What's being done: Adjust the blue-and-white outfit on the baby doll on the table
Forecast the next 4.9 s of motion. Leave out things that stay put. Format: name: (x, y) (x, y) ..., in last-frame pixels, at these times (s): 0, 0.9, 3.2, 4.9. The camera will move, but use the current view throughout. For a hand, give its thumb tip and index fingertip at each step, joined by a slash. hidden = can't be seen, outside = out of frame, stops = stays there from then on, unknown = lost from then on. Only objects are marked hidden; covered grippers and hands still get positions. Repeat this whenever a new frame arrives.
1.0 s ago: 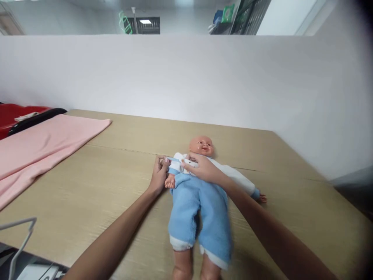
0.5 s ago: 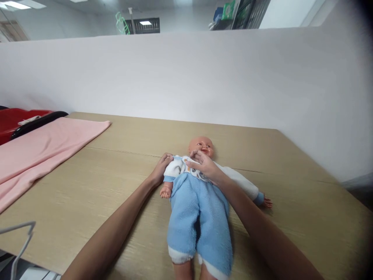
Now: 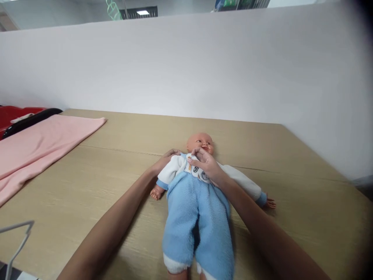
left hand: (183, 150)/(182, 153) (177, 168)/(175, 160) (224, 167)/(219, 167) (204, 157)/(209, 155)
right hand: (186, 160)/(193, 156) (204, 161)/(205, 159) (230, 171)/(231, 174) (218, 166)/(217, 158)

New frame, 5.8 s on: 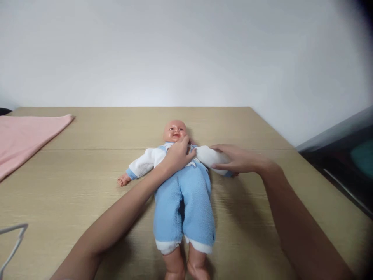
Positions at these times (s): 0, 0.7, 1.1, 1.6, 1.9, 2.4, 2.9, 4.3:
left hand: (195, 150)/(193, 147) (187, 147)/(190, 144) (190, 146)/(194, 141) (186, 142)/(188, 137) (186, 144)/(187, 138) (190, 153)/(190, 146) (179, 184)/(183, 166) unknown
right hand: (210, 166)/(207, 153) (204, 163)/(203, 157) (190, 148)/(185, 146) (189, 149)/(183, 145) (190, 145)/(184, 145) (218, 160)/(215, 151) (225, 171)/(224, 158) (204, 162)/(201, 157)

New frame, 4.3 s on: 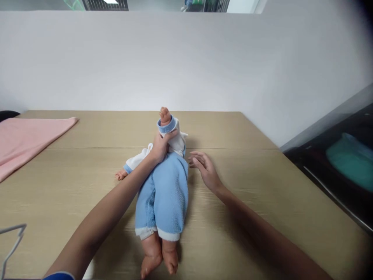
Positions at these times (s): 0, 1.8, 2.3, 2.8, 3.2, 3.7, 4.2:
baby doll in blue-and-white outfit: hidden (134, 169) (132, 170) (127, 173) (125, 171) stops
right hand: (193, 157)/(191, 154) (142, 172)/(148, 162) (145, 162)/(147, 161) (139, 177)/(145, 179) (148, 166)/(148, 170) (153, 161)/(155, 158) (115, 150)/(120, 148)

